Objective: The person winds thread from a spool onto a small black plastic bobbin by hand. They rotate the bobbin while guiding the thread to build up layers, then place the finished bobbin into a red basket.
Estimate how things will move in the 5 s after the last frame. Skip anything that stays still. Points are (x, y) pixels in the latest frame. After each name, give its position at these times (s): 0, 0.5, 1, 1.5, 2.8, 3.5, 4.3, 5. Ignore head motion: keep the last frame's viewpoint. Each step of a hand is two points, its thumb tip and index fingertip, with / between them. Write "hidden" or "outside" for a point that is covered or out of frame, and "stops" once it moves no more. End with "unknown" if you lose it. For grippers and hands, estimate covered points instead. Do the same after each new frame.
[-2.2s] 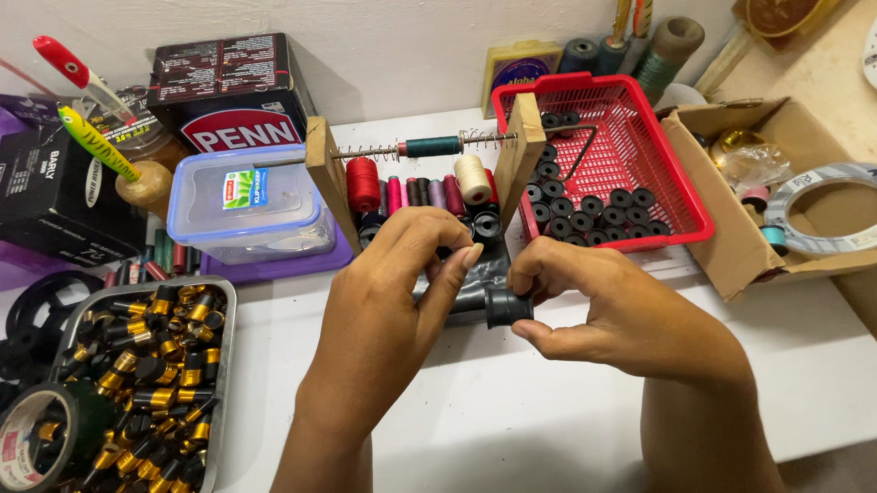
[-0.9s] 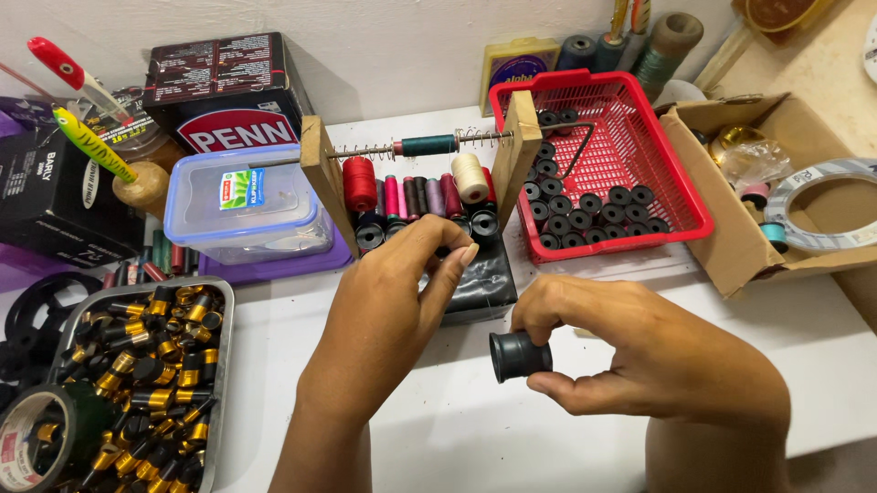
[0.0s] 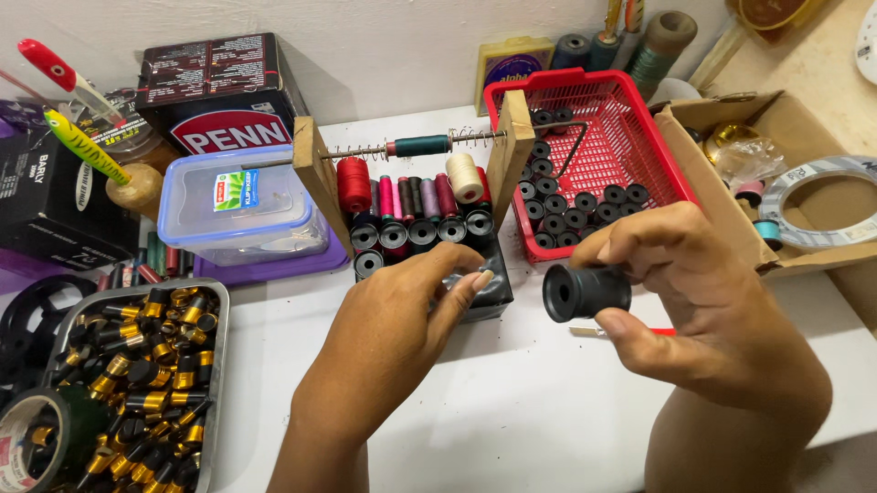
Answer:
small black plastic bobbin: (586, 292) (584, 250) (560, 233) (535, 243) (477, 270) (482, 289) (520, 332) (581, 242)
left hand: (480, 282)/(481, 276) (497, 322)/(497, 294) (502, 338)/(500, 331) (505, 326)/(504, 327) (428, 256)/(429, 265) (410, 234)/(412, 244) (456, 248)/(447, 269) (490, 323)/(495, 248)
right hand: (608, 321)/(618, 258) (603, 269)/(607, 222) (579, 242)/(576, 213) (544, 256)/(543, 233) (487, 289)/(482, 268) (489, 303)/(491, 281) (534, 362)/(537, 324) (598, 263)/(609, 218)

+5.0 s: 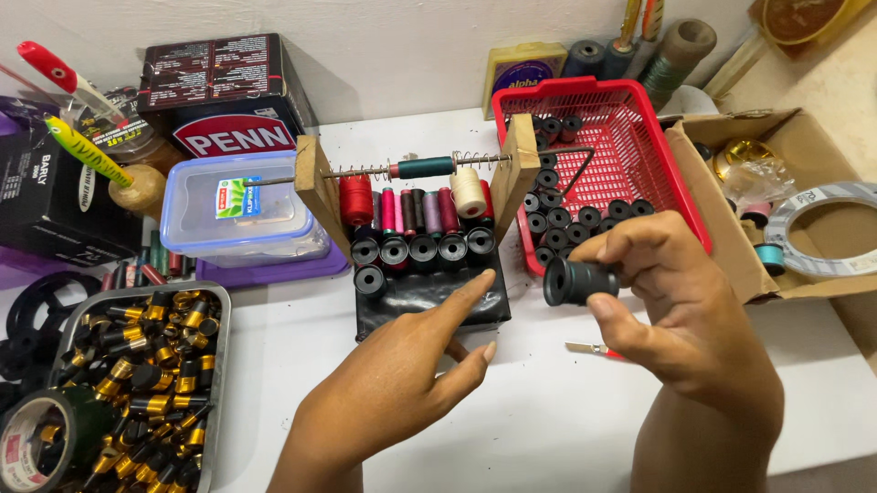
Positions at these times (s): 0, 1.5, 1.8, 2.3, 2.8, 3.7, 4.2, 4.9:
small black plastic bobbin: (580, 282) (502, 296) (498, 308) (497, 334) (507, 359) (592, 298) (569, 244) (515, 274)
left hand: (485, 356)/(494, 276) (461, 327)/(461, 325) (457, 309)/(456, 310) (453, 292)/(456, 296) (461, 286)/(457, 289) (499, 344)/(504, 282) (513, 381)/(514, 320) (475, 342)/(474, 343)
right hand: (595, 305)/(609, 260) (509, 311)/(509, 288) (506, 334)/(503, 299) (505, 359)/(503, 329) (516, 383)/(513, 355) (617, 318)/(612, 270) (588, 239)/(579, 226) (522, 285)/(520, 265)

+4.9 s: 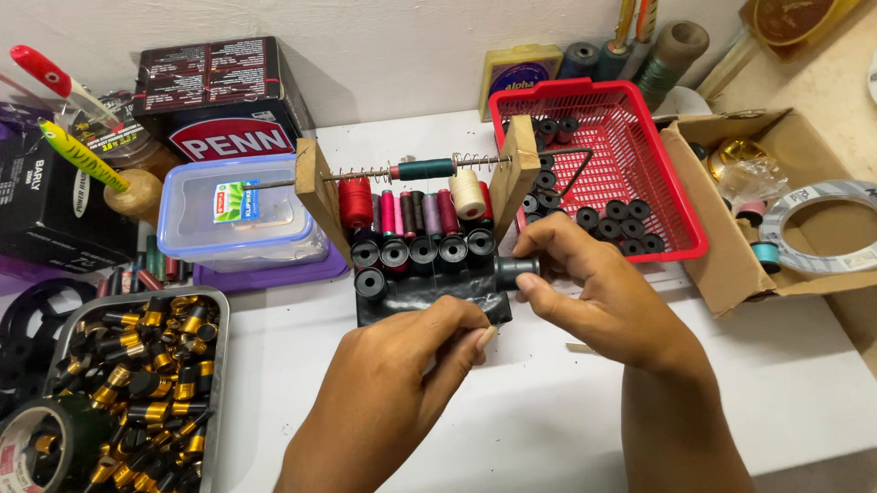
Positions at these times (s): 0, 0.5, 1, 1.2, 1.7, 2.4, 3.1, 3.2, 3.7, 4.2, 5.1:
small black plastic bobbin: (517, 273) (503, 291) (496, 295) (496, 294) (498, 309) (508, 323) (547, 302) (551, 280) (548, 245) (511, 272) (490, 281)
left hand: (479, 341)/(478, 342) (461, 304)/(458, 309) (455, 285)/(452, 284) (456, 280)/(453, 277) (452, 276)/(445, 277) (463, 279)/(459, 279) (488, 297)/(488, 301) (496, 308)/(500, 295) (499, 328)/(494, 319) (479, 298)/(475, 299) (463, 254)/(462, 262)
right hand: (524, 284)/(522, 264) (510, 309)/(507, 284) (501, 316)/(495, 294) (504, 313)/(500, 292) (508, 327)/(501, 299) (521, 346)/(519, 324) (568, 321)/(575, 281) (572, 293)/(578, 262) (563, 245)/(566, 232) (517, 278)/(520, 259) (508, 287)/(480, 268)

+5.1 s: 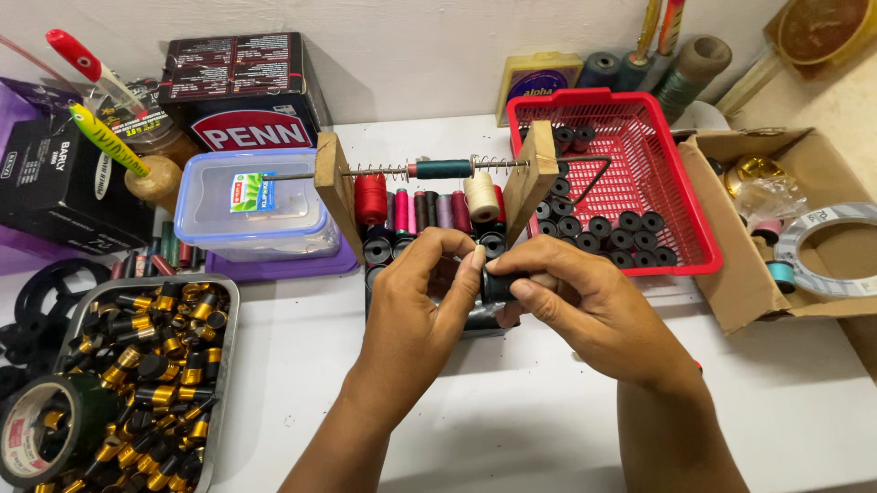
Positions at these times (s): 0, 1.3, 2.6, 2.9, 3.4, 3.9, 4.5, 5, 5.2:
small black plastic bobbin: (503, 285) (495, 282) (531, 236) (530, 224) (531, 225) (522, 228) (510, 235) (507, 242) (507, 242)
left hand: (477, 257)/(475, 265) (466, 253)/(464, 266) (499, 281)/(500, 281) (497, 286)/(499, 285) (513, 297)/(512, 297) (509, 296)/(507, 295) (491, 281)/(491, 288) stops
right hand: (520, 292)/(493, 271) (483, 307)/(484, 274) (553, 224)/(538, 219) (551, 229)/(540, 204) (519, 245)/(529, 206) (531, 235)/(513, 207) (522, 240)/(497, 218) (507, 258)/(493, 223) (511, 253)/(498, 217)

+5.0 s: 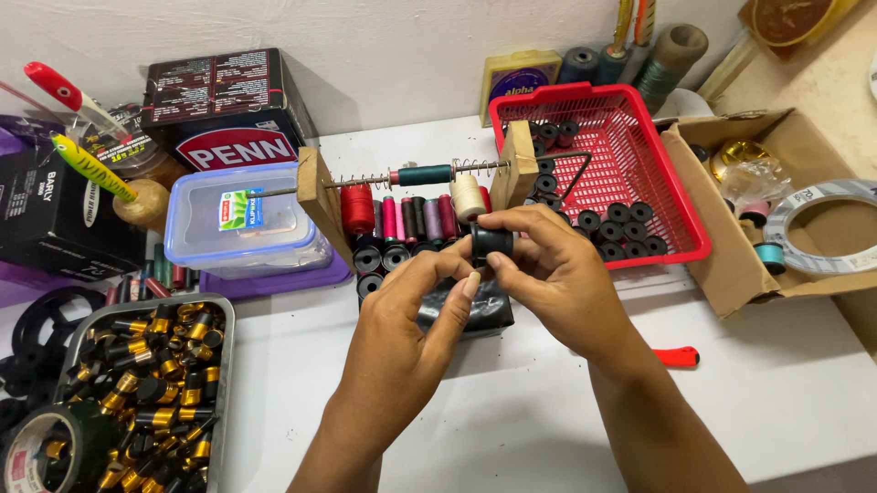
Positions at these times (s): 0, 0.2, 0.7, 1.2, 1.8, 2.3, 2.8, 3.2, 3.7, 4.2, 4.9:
left hand: (473, 283)/(472, 291) (469, 283)/(470, 290) (467, 282)/(469, 290) (463, 280)/(465, 287) (476, 290)/(474, 292) (471, 291)/(473, 290) (475, 300)/(473, 298) (471, 298)/(472, 296) (470, 296)/(469, 294) (472, 300)/(471, 297) (472, 305)/(471, 301)
right hand: (493, 259)/(477, 225) (496, 254)/(481, 220) (492, 262)/(485, 232) (501, 259)/(493, 229) (504, 261)/(497, 207) (502, 261)/(506, 232) (496, 267)/(479, 228) (490, 267)/(492, 229) (499, 259)/(492, 242) (494, 263)/(478, 243) (498, 268)/(497, 245)

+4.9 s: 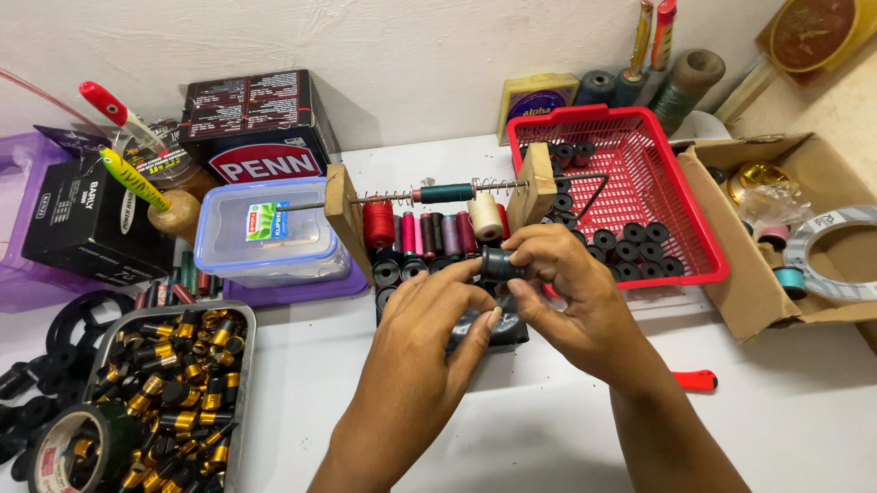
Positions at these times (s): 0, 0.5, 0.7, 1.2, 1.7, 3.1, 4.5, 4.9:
small black plastic bobbin: (503, 264) (502, 262) (505, 263) (500, 266) (491, 291) (560, 313) (500, 309) (500, 323)
left hand: (490, 321)/(489, 317) (492, 325)/(492, 321) (493, 326)/(492, 322) (490, 330)/(487, 326) (467, 303)/(461, 301) (483, 293)/(494, 294) (458, 301)/(461, 299) (453, 287)/(456, 286)
right hand: (516, 285)/(516, 263) (513, 287)/(508, 237) (514, 286)/(505, 239) (509, 290)/(504, 241) (504, 298)/(493, 272) (593, 324)/(572, 285) (514, 324)/(505, 298) (514, 343)/(505, 316)

